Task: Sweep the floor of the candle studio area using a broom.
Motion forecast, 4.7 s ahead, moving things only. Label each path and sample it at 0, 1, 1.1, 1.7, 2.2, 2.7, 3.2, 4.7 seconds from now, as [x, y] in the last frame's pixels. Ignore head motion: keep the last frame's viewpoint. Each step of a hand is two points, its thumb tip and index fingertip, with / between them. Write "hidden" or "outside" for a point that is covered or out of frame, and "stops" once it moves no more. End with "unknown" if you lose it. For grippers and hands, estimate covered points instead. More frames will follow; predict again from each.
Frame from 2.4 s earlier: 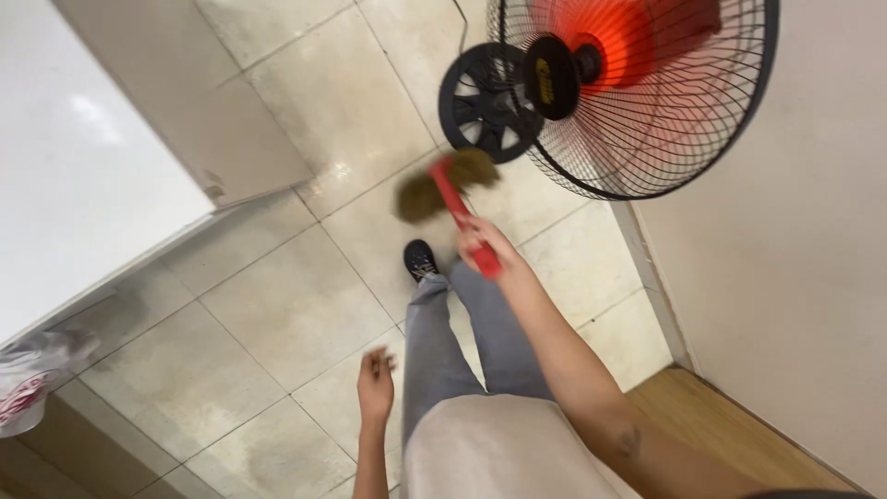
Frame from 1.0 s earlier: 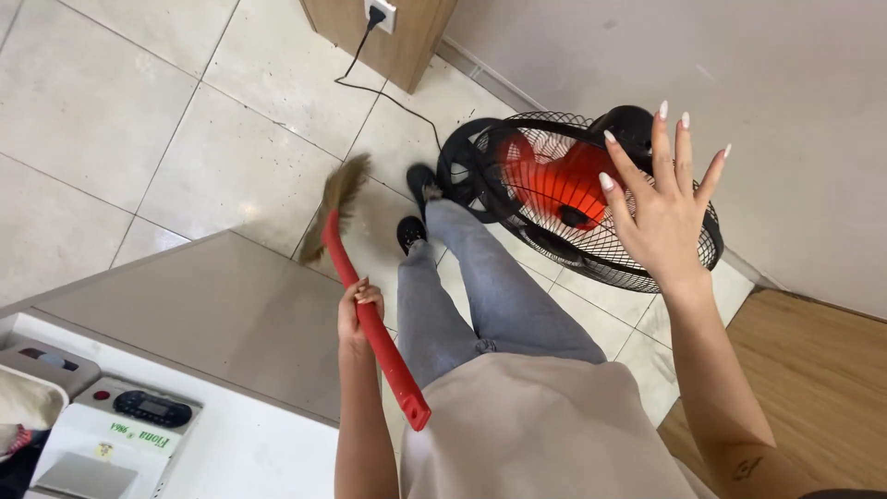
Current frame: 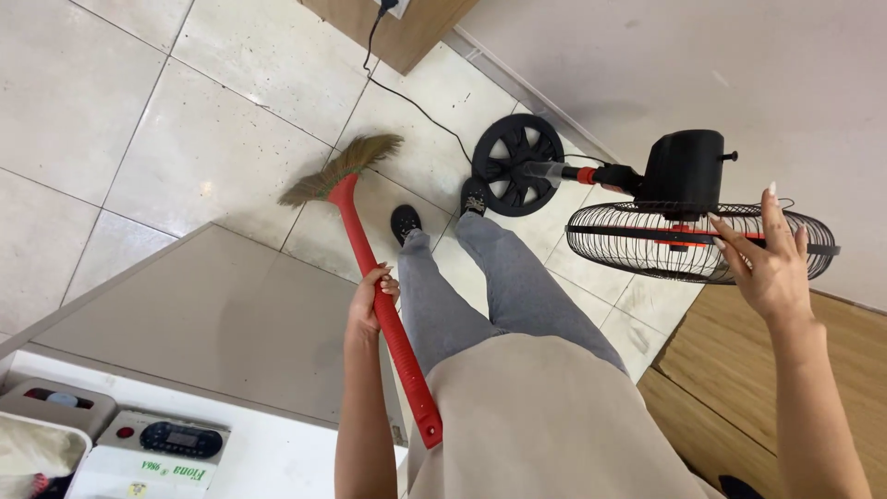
straw broom with red handle: [360, 249] [484, 199] [447, 196] [488, 232] [561, 187] [549, 145] [539, 86] [564, 96]
left hand: [387, 270]/[386, 265] [441, 283]/[441, 281] [424, 299]/[423, 297] [435, 314]/[434, 309] [418, 309]/[419, 304] [400, 306]/[402, 300] [421, 304]/[424, 297] [428, 312]/[426, 304]
right hand: [715, 245]/[711, 223] [488, 226]/[488, 211] [470, 229]/[461, 218] [492, 265]/[489, 250] [594, 226]/[586, 202] [589, 165]/[570, 140] [575, 113]/[562, 90] [600, 117]/[589, 102]

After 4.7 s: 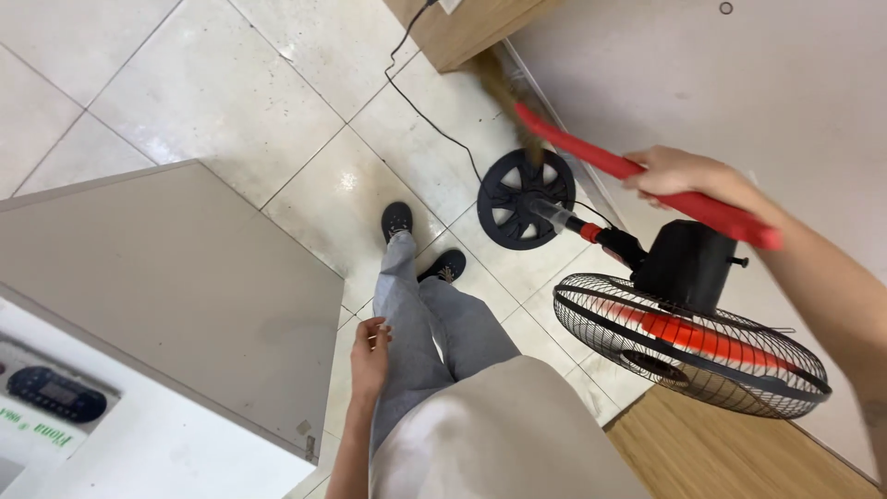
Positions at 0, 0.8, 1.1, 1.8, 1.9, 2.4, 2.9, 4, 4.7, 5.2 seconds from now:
straw broom with red handle: [589, 152] [556, 302] [498, 333] [318, 185] [358, 220] [427, 292] [382, 275] outside outside [291, 293]
left hand: [380, 330]/[381, 320] [390, 356]/[389, 345] [364, 337]/[367, 324] [300, 316]/[309, 307] [303, 308]/[311, 299] [265, 324]/[271, 312] [270, 331]/[274, 320] [270, 258]/[265, 242] [350, 298]/[346, 290] [441, 304]/[433, 301]
right hand: [618, 187]/[612, 167] [600, 380]/[605, 332] [520, 359]/[519, 355] [348, 259]/[361, 227] [377, 293]/[387, 265] [430, 330]/[437, 314] [401, 325]/[408, 298] outside outside [314, 232]/[340, 248]

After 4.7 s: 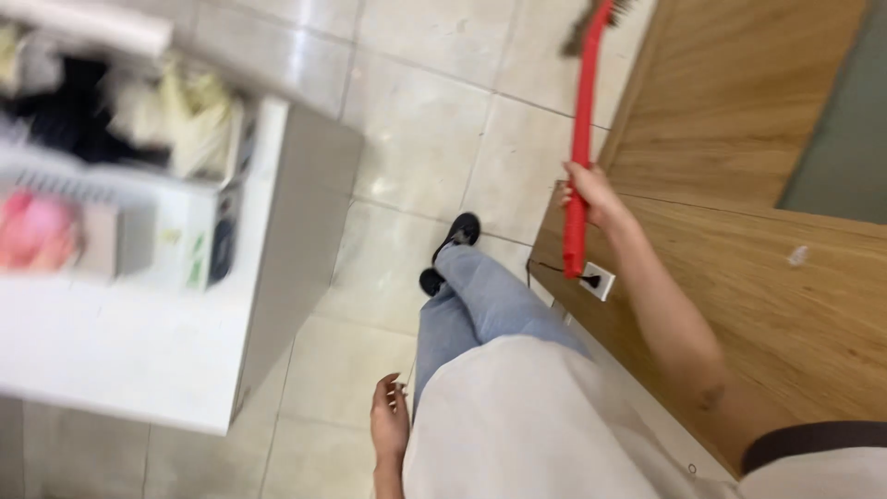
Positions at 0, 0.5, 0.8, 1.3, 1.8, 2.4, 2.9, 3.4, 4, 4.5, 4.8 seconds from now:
straw broom with red handle: [583, 118] [412, 383] [352, 445] [460, 177] outside [403, 56] outside outside outside outside outside
left hand: [397, 386]/[396, 375] [414, 430]/[410, 420] [422, 436]/[417, 429] [462, 373]/[455, 363] [442, 302]/[436, 294] [406, 152]/[407, 144] outside outside outside outside outside
right hand: [564, 161]/[570, 169] [475, 392]/[469, 404] [391, 420]/[396, 417] [527, 166]/[519, 165] outside [477, 68]/[467, 69] outside outside outside outside outside

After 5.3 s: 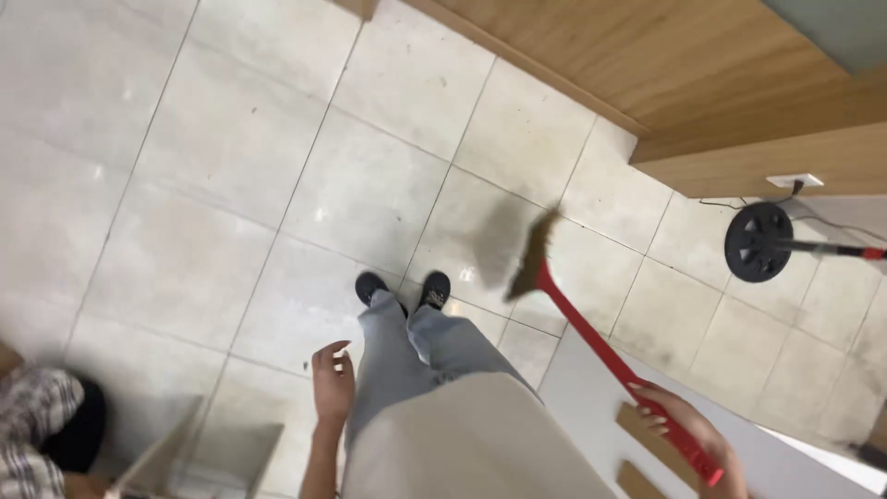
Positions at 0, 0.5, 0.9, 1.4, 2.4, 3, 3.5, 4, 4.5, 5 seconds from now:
straw broom with red handle: [593, 340] [530, 258] [236, 127] [516, 205] [544, 80] [732, 209] [681, 172] [664, 155] [445, 53] [485, 3]
left hand: [351, 357]/[351, 345] [347, 310]/[343, 291] [231, 265]/[213, 246] [298, 208]/[289, 185] [418, 180]/[413, 159] unknown
right hand: [651, 390]/[643, 391] [499, 277]/[500, 287] [277, 173]/[276, 175] [560, 267]/[547, 270] [585, 150]/[576, 143] [725, 234]/[723, 241] [687, 221]/[689, 213] [637, 186]/[640, 191] [473, 103]/[468, 103] [519, 47]/[524, 43]

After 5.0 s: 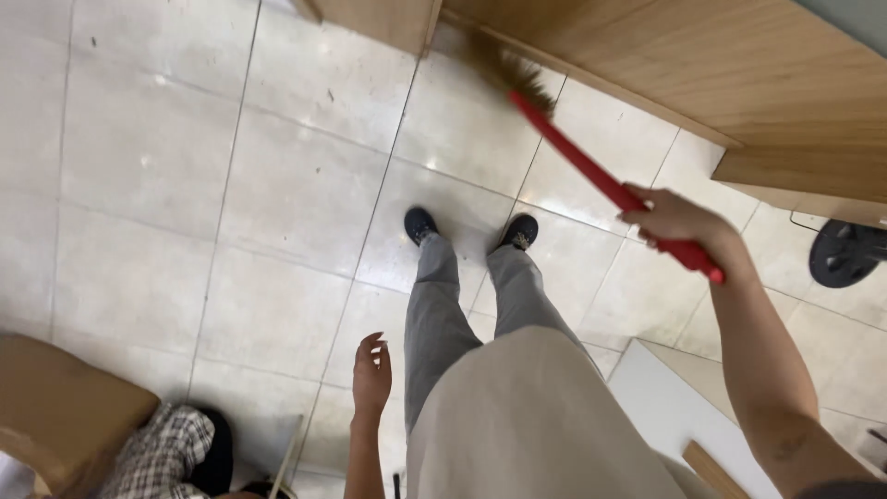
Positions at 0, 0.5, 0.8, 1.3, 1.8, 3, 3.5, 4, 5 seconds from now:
straw broom with red handle: [579, 159] [582, 159] [494, 96] [573, 99] [583, 96] [543, 159] [224, 169] [508, 247] [521, 145]
left hand: [381, 349]/[379, 336] [383, 348]/[383, 336] [370, 340]/[374, 330] [385, 352]/[387, 342] [392, 351]/[390, 337] [355, 397]/[348, 387] [270, 380]/[269, 369] [268, 352]/[269, 341] [352, 375]/[351, 364]
right hand: [622, 230]/[622, 202] [609, 181]/[618, 189] [528, 141]/[529, 119] [627, 145]/[624, 108] [640, 133]/[636, 103] [539, 205]/[546, 204] [299, 223]/[299, 210] [561, 327]/[561, 318] [601, 193]/[580, 156]

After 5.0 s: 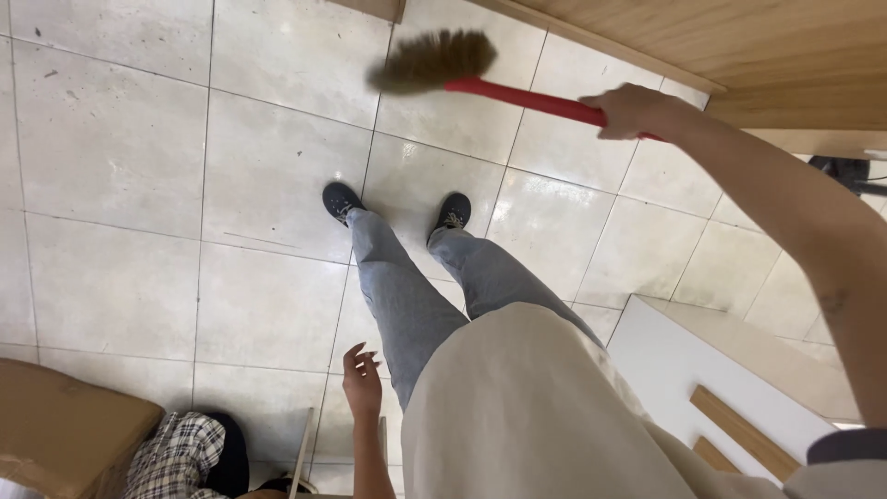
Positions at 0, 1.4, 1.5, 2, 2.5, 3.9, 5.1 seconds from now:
straw broom with red handle: [520, 97] [100, 94] [218, 113] [108, 146] outside outside outside
left hand: [367, 355]/[364, 344] [243, 363]/[246, 354] [247, 359]/[251, 352] [320, 376]/[322, 371] [262, 339]/[260, 340] outside outside
right hand: [607, 138]/[583, 102] [202, 144]/[220, 138] [290, 159]/[301, 151] [123, 144]/[130, 150] outside outside outside

